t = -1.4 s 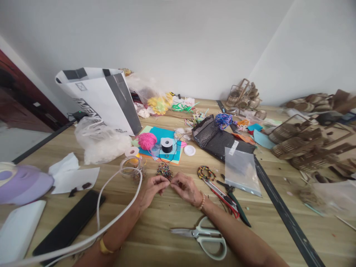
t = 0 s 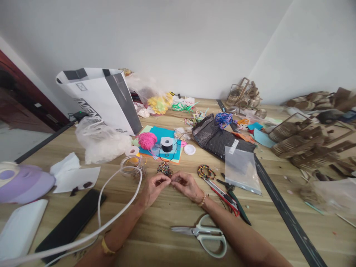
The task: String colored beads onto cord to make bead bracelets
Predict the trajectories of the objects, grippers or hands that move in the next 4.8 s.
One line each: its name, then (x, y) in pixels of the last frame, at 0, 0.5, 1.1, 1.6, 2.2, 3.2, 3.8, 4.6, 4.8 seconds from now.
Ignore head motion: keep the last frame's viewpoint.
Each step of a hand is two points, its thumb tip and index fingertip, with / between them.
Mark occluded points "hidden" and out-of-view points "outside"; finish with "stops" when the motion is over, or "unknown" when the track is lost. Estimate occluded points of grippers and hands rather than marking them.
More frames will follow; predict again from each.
left hand: (170, 181)/(171, 183) (168, 178)/(168, 181) (163, 179)/(166, 181) (164, 180)/(167, 182) (165, 180)/(166, 180) (169, 180)/(168, 179) (169, 181)/(168, 179) stops

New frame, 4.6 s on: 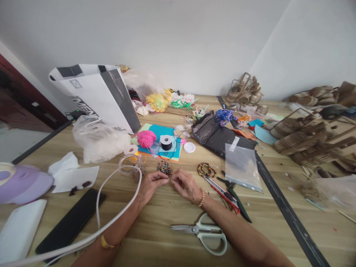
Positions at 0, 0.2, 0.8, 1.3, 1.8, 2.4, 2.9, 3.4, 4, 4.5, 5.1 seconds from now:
left hand: (168, 181)/(167, 179) (169, 182)/(168, 180) (169, 181)/(168, 184) (168, 179)/(167, 182) (168, 179)/(168, 180) (169, 179)/(169, 180) (163, 173)/(164, 174) (161, 177)/(165, 178) (161, 178)/(163, 179) (167, 177)/(167, 176) (168, 179)/(168, 177)

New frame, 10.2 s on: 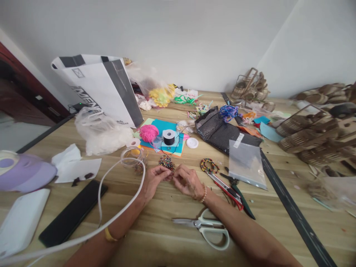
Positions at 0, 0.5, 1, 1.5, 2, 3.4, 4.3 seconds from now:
right hand: (175, 179)/(175, 180) (175, 179)/(176, 180) (174, 178)/(175, 179) (173, 177)/(173, 178) (173, 177)/(172, 177) (176, 171)/(175, 173) (179, 169)/(178, 171)

